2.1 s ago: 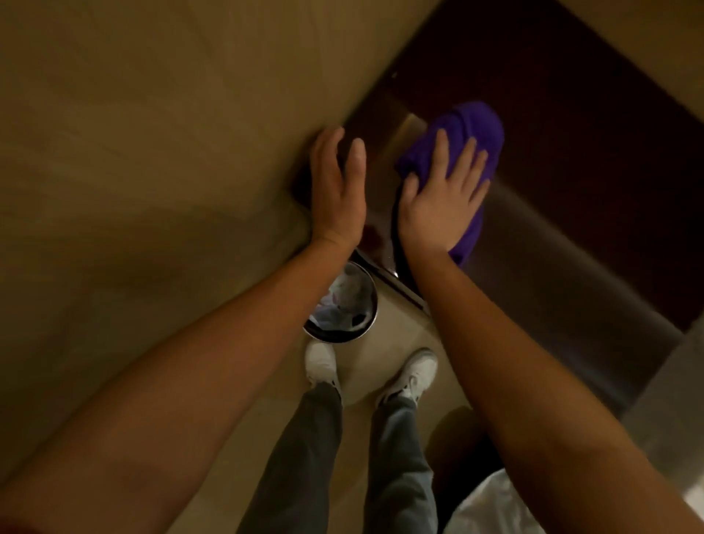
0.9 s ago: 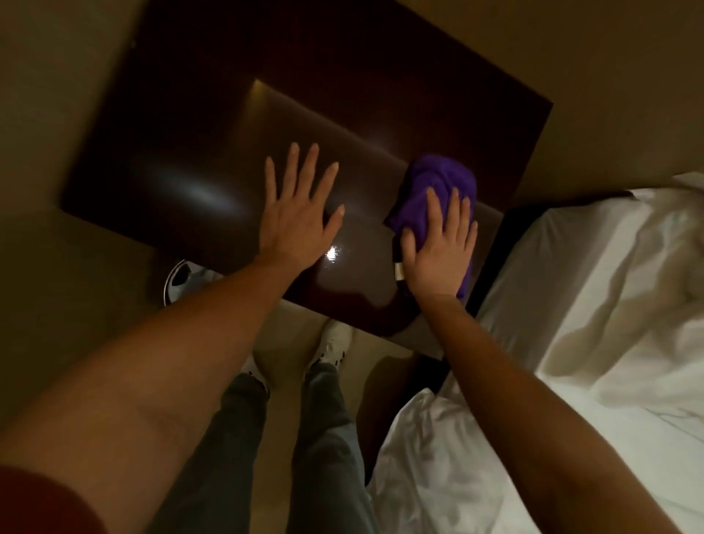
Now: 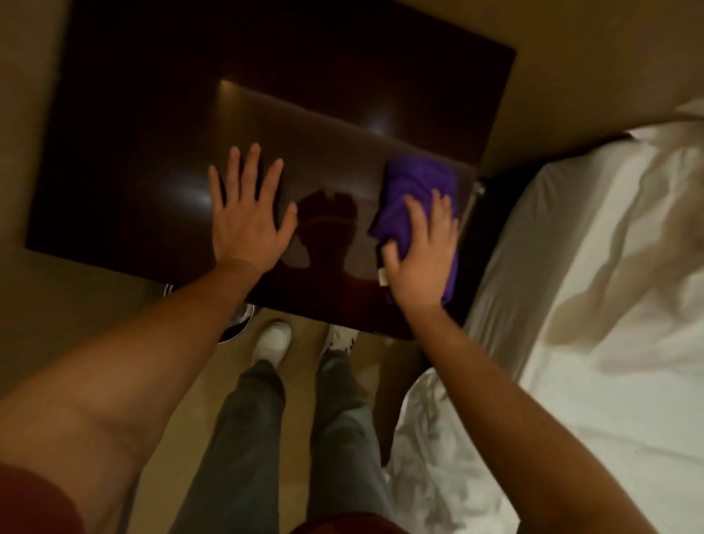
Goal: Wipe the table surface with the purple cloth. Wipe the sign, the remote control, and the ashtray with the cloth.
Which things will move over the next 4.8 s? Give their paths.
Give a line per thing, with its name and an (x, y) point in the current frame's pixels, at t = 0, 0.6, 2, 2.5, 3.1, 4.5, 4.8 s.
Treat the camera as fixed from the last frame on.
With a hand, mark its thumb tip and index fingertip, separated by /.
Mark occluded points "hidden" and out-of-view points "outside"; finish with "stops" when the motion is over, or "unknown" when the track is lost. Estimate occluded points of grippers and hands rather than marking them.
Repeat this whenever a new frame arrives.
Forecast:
purple cloth: (416, 215) (361, 377) outside outside outside outside outside
left hand: (288, 204)/(270, 161) (379, 353)/(381, 308) outside outside outside outside outside
right hand: (388, 245)/(409, 200) (354, 403)/(371, 367) outside outside outside outside outside

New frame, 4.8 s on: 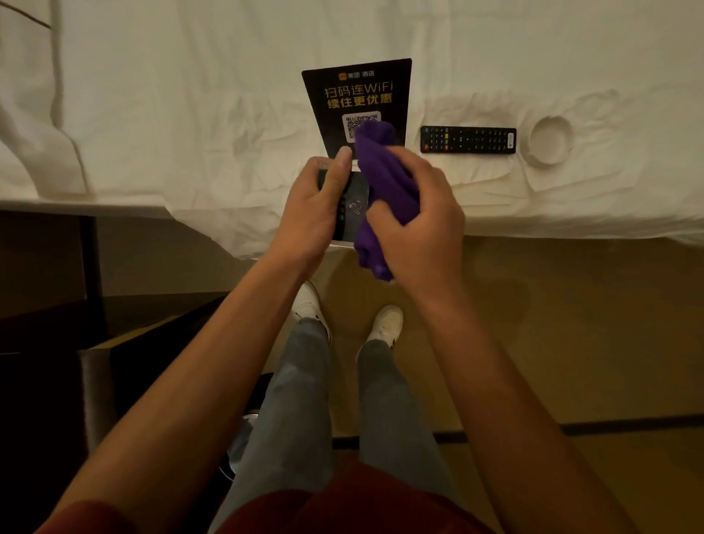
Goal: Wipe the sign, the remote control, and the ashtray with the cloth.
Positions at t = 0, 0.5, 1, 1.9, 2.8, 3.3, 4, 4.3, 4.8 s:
purple cloth: (385, 193) (415, 260) (375, 207) (360, 244) (338, 192) (389, 227) (464, 129) (431, 13) (466, 10)
small black acrylic sign: (348, 207) (341, 223) (347, 228) (327, 174) (305, 214) (267, 154) stops
black WiFi QR code sign: (360, 108) (360, 108) (360, 108) (360, 108) (360, 108) (360, 108) (386, 97) (432, 22) (423, 79)
left hand: (345, 150)/(351, 176) (355, 180)/(337, 192) (379, 235)/(351, 176) (324, 158)/(313, 145) (303, 161)/(291, 161) (284, 145)/(278, 101) (360, 96)/(365, 100) (399, 6)/(429, 20) (392, 75)/(400, 67)
right hand: (372, 203)/(392, 152) (414, 258)/(424, 218) (379, 230)/(376, 186) (351, 231)/(373, 206) (334, 195)/(340, 136) (387, 222)/(392, 183) (466, 128)/(487, 83) (424, 38)/outside (462, 13)/outside

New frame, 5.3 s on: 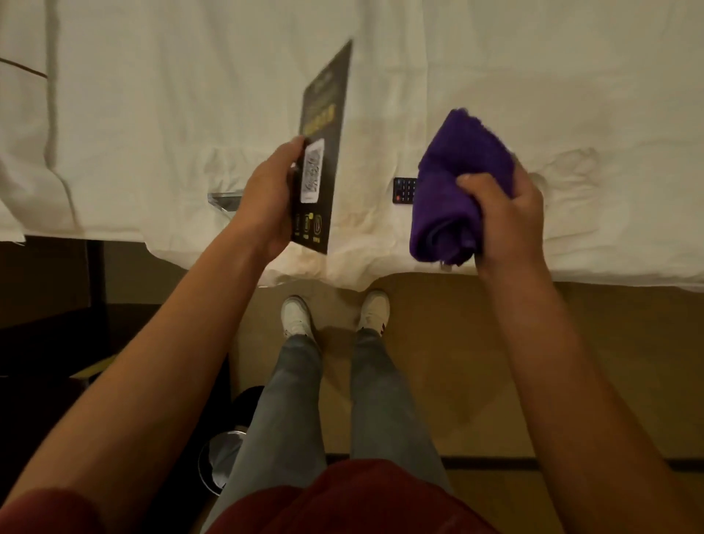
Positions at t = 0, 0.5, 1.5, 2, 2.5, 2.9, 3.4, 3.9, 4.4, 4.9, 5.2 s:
purple cloth: (456, 189) (422, 162) (466, 153) (404, 184) (424, 251) (421, 276) (400, 240) (382, 244) (473, 245) (543, 227) (564, 225)
black WiFi QR code sign: (320, 152) (387, 189) (353, 205) (345, 197) (331, 150) (371, 222) (332, 172) (321, 177) stops
black remote control: (406, 190) (406, 190) (406, 190) (406, 190) (406, 190) (406, 190) (406, 190) (406, 190) (406, 190) (406, 190) (482, 187)
left hand: (302, 146)/(327, 157) (384, 156)/(426, 162) (294, 153)/(343, 161) (315, 150)/(348, 160) (371, 143)/(315, 125) (341, 186)/(356, 170) (299, 191)/(300, 173) (301, 195)/(299, 167) (299, 162)/(303, 124) (457, 205)/(467, 170) (454, 204)/(450, 177)
right hand: (458, 180)/(466, 154) (404, 173)/(439, 132) (456, 170)/(488, 135) (397, 191)/(419, 149) (407, 230)/(428, 183) (392, 221)/(391, 218) (372, 200)/(382, 155) (359, 205)/(378, 168) (477, 200)/(498, 194) (560, 189)/(561, 192) (578, 188)/(577, 188)

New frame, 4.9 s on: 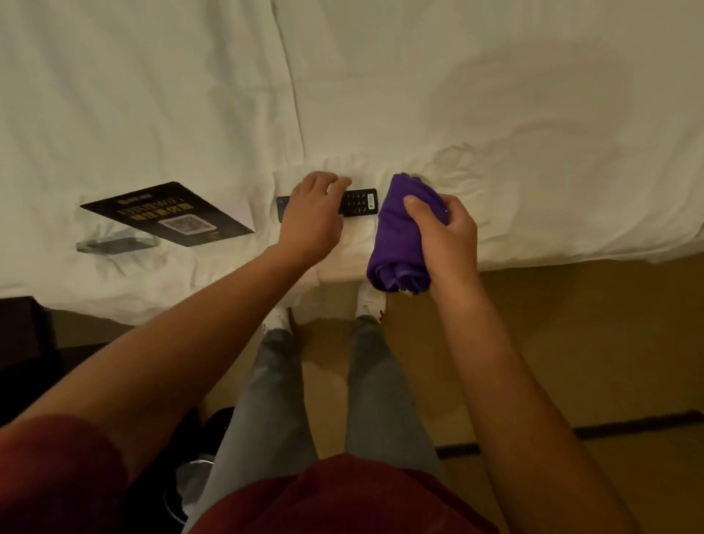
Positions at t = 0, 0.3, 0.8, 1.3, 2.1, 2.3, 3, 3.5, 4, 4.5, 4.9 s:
purple cloth: (405, 233) (429, 228) (427, 144) (297, 239) (326, 285) (361, 181) (314, 254) (406, 256) (455, 249) (499, 235) (502, 195)
black remote control: (328, 205) (330, 204) (343, 190) (280, 131) (292, 183) (297, 201) (304, 187) (309, 195) (316, 213) (293, 217) (293, 217)
round white ashtray: (411, 196) (411, 196) (411, 196) (411, 196) (411, 196) (411, 196) (411, 196) (411, 196) (411, 196) (411, 196) (416, 174)
left hand: (338, 217)/(343, 181) (343, 215)/(336, 187) (347, 180)/(347, 169) (262, 122)/(292, 142) (285, 161)/(291, 170) (298, 185)/(299, 182) (274, 160)/(313, 172) (317, 181)/(316, 175) (347, 220)/(349, 193) (427, 223)/(434, 174) (435, 180)/(419, 142)
right hand: (408, 196)/(420, 195) (431, 190)/(438, 188) (436, 105)/(446, 75) (282, 229)/(286, 183) (317, 264)/(322, 233) (351, 154)/(368, 116) (300, 253)/(300, 216) (399, 226)/(399, 218) (454, 221)/(453, 221) (504, 212)/(501, 199) (513, 168)/(531, 129)

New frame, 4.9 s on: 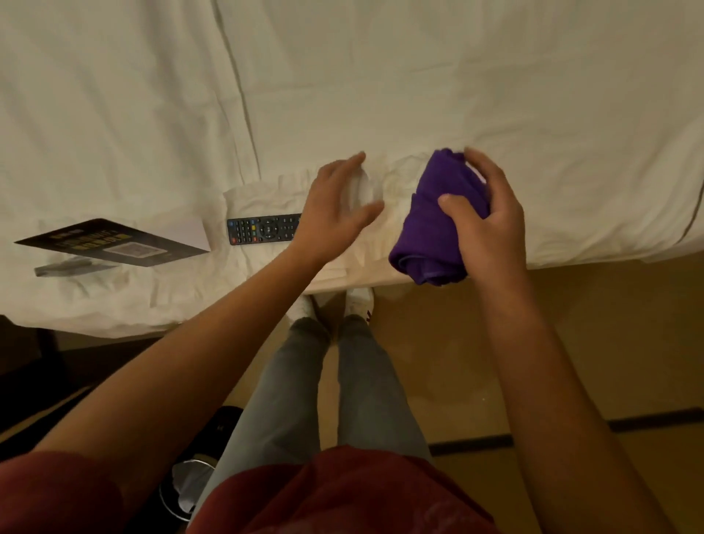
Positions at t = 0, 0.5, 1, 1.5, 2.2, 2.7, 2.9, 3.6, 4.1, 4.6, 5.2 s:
purple cloth: (438, 218) (287, 206) (320, 194) (369, 196) (396, 141) (420, 214) (427, 146) (471, 227) (403, 228) (438, 240) (412, 248)
round white ashtray: (359, 193) (273, 142) (291, 169) (325, 160) (347, 175) (379, 150) (374, 165) (407, 188) (382, 157) (380, 172) (378, 198)
left hand: (376, 200)/(362, 159) (248, 113)/(306, 121) (255, 135)/(299, 133) (290, 126)/(333, 120) (355, 144)/(360, 142) (366, 135)/(366, 145) (384, 151)/(368, 155) (396, 111)/(399, 161) (364, 130)/(382, 144) (372, 187)/(363, 151) (366, 175)/(391, 171)
right hand: (445, 192)/(464, 149) (272, 187)/(292, 143) (310, 170)/(326, 134) (366, 170)/(378, 136) (366, 128)/(348, 80) (430, 171)/(430, 148) (420, 125)/(421, 91) (425, 199)/(411, 171) (410, 172)/(407, 169) (442, 174)/(427, 188) (381, 212)/(387, 194)

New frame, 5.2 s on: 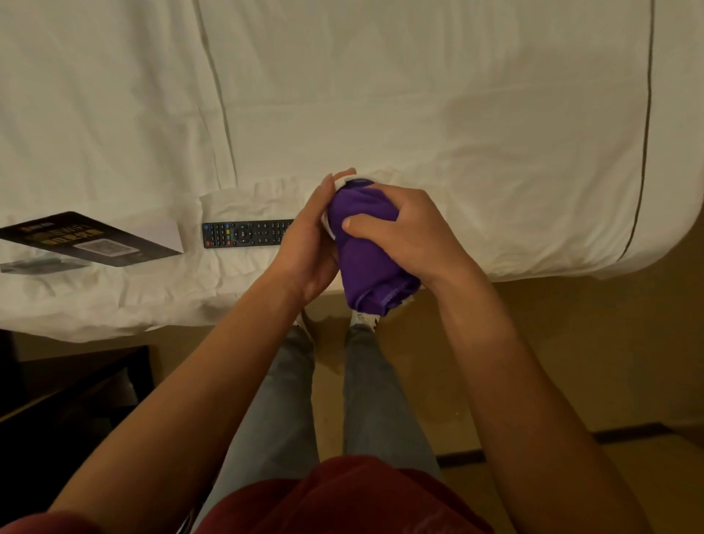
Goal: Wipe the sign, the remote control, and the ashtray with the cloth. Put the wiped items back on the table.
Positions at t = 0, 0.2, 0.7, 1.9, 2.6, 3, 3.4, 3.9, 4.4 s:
purple cloth: (370, 247) (381, 210) (393, 287) (356, 227) (130, 204) outside outside outside outside
round white ashtray: (343, 204) (350, 200) (332, 219) (320, 222) hidden hidden hidden hidden hidden
left hand: (331, 181)/(355, 180) (326, 174)/(341, 165) (324, 189)/(332, 201) (321, 210)/(321, 207) (102, 208)/(112, 189) outside outside outside outside
right hand: (342, 213)/(346, 196) (372, 185)/(392, 162) (362, 268)/(364, 266) (339, 205)/(342, 170) (119, 188)/(162, 174) outside outside outside outside

